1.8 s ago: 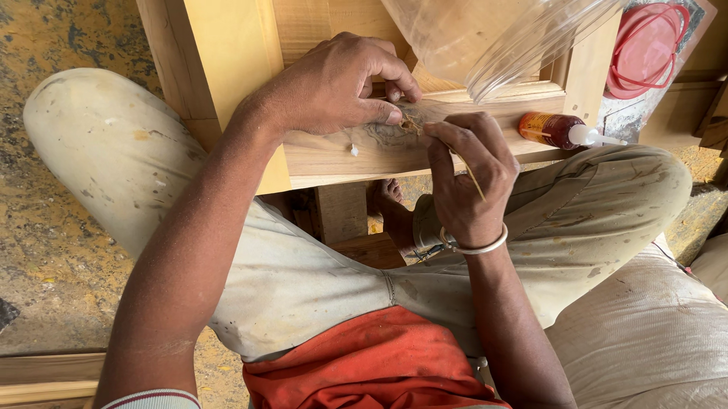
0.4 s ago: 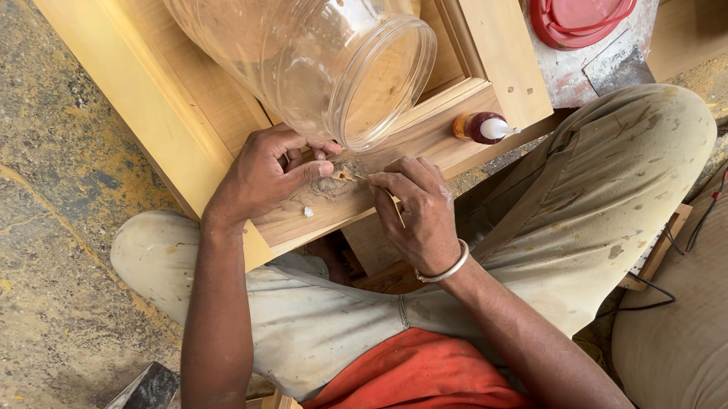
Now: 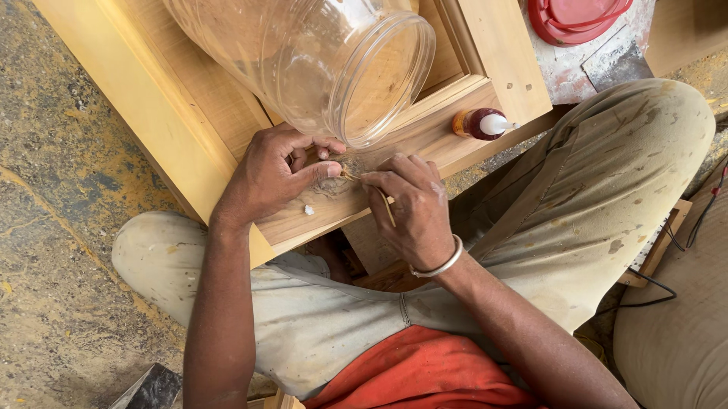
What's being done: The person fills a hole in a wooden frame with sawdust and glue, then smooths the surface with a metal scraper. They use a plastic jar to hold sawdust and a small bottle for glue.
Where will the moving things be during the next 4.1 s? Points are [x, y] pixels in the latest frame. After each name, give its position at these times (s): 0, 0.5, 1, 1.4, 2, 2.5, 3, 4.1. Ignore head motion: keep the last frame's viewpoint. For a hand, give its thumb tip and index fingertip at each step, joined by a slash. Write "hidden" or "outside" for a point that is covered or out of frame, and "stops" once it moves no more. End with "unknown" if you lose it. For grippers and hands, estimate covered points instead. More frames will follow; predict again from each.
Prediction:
small glue bottle with white nozzle: [480, 124] [480, 124] [480, 124] [480, 124] [499, 128] [407, 223] [404, 203] [411, 200]
thin wooden stick: [377, 191] [374, 157] stops
left hand: [340, 175]/[340, 146] [348, 186]/[342, 153] [362, 196]/[362, 162] [353, 178]/[359, 159] [316, 181]/[353, 166] [370, 222]/[377, 204] [310, 201]/[322, 160] [67, 133]/[136, 72]
right hand: [373, 188]/[367, 180] [417, 194]/[427, 176] [404, 231]/[412, 217] [430, 215]/[442, 209] [468, 145]/[490, 112] [398, 241]/[398, 207] [396, 223]/[401, 186] [414, 215]/[412, 183]

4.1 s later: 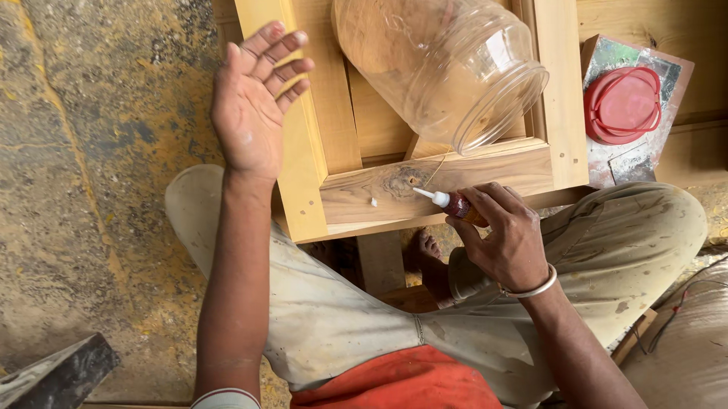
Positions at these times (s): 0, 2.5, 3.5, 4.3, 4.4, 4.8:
small glue bottle with white nozzle: [457, 204] [472, 203] [538, 168] stops
clear plastic jar: [438, 59] [438, 59] [438, 59] [423, 37] [427, 38] [431, 38]
left hand: [226, 53]/[282, 30] [162, 81]/[212, 73] [206, 44]/[238, 39] [230, 37]/[246, 38] stops
right hand: [452, 220]/[460, 192] [458, 219]/[467, 188] [537, 211]/[579, 185] [393, 27]/[390, 21] [380, 22]/[378, 17] [389, 26]/[391, 28]

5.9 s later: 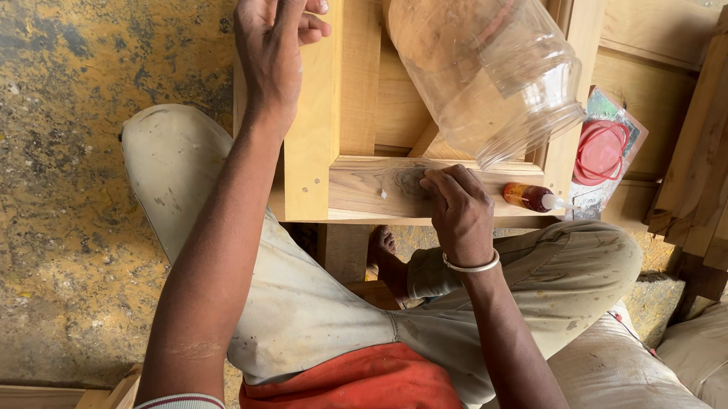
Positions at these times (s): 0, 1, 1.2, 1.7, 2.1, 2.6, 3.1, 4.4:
thin wooden stick: hidden hidden hidden [455, 203] [447, 204] [442, 195] hidden [430, 225]
left hand: outside outside/[312, 31] outside/[310, 20] [411, 151]/[401, 133] [421, 176]/[414, 153] [416, 168]/[412, 157] [420, 143]/[405, 137] [426, 242]/[401, 235]
right hand: [427, 182]/[429, 175] [468, 187]/[469, 184] [516, 150]/[512, 163] [451, 196]/[457, 186] [434, 187]/[437, 179] [432, 186]/[434, 178] [466, 209]/[470, 196] [452, 228]/[452, 202]

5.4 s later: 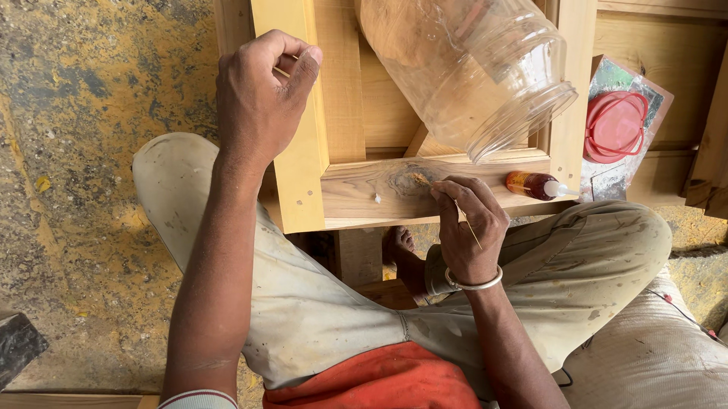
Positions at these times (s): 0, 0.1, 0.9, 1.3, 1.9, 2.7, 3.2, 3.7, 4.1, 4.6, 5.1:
thin wooden stick: [462, 216] [461, 215] [453, 212] [442, 212] [442, 214] [443, 201] [460, 196] [455, 197] [475, 194] [450, 200] [442, 209]
left hand: [317, 50]/[307, 60] [318, 49]/[307, 59] [374, 108]/[359, 114] [397, 145]/[385, 139] [404, 150]/[392, 144] [411, 156]/[397, 149] [404, 143]/[394, 138] [405, 142]/[393, 138] [415, 166]/[401, 148] [412, 162]/[400, 142] [420, 175]/[410, 145]
right hand: [437, 189]/[439, 184] [436, 190]/[437, 185] [436, 188]/[434, 181] [436, 190]/[434, 179] [437, 188]/[435, 178] [426, 181]/[429, 174] [441, 187]/[445, 177] [435, 184]/[438, 179] [458, 187]/[462, 182] [441, 192]/[446, 191] [431, 192]/[437, 188]

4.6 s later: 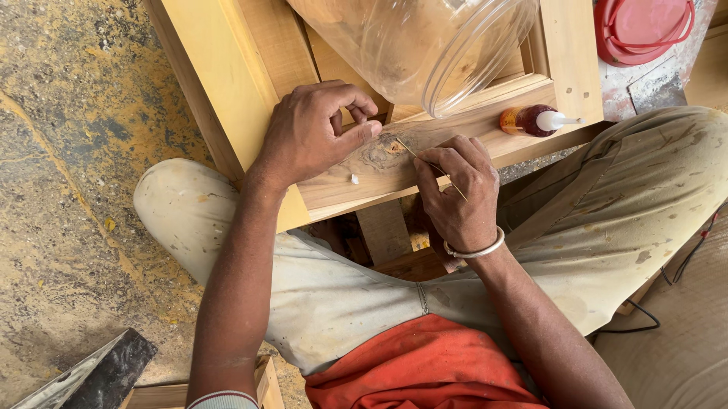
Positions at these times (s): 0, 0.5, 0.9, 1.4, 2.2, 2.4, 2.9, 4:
thin wooden stick: [436, 167] [429, 180] [428, 182] [442, 182] [430, 186] [429, 185] [455, 155] [439, 140]
left hand: [381, 136]/[368, 117] [395, 148]/[377, 118] [381, 145]/[386, 133] [368, 151]/[390, 151] [362, 141]/[383, 141] [367, 143]/[390, 144] [400, 151]/[392, 130] [285, 67]/[283, 49]
right hand: [419, 162]/[423, 159] [407, 164]/[411, 159] [411, 170]/[416, 166] [425, 174]/[428, 169] [416, 174]/[418, 168] [411, 172]/[415, 166] [439, 150]/[442, 154] [502, 154]/[560, 125]

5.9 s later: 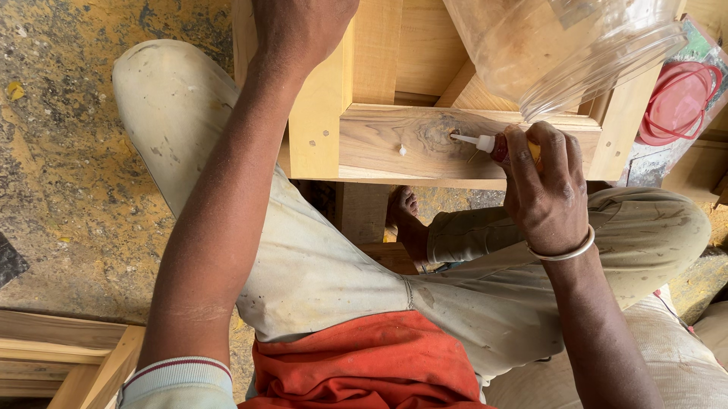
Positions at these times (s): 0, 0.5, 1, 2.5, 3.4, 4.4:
small glue bottle with white nozzle: [507, 148] [514, 148] [552, 166] [586, 158] stops
clear plastic jar: [557, 40] [557, 40] [557, 40] outside outside [519, 17]
right hand: [510, 161]/[511, 126] [504, 160]/[518, 129] [531, 178]/[558, 152] outside outside [455, 146]/[454, 134]

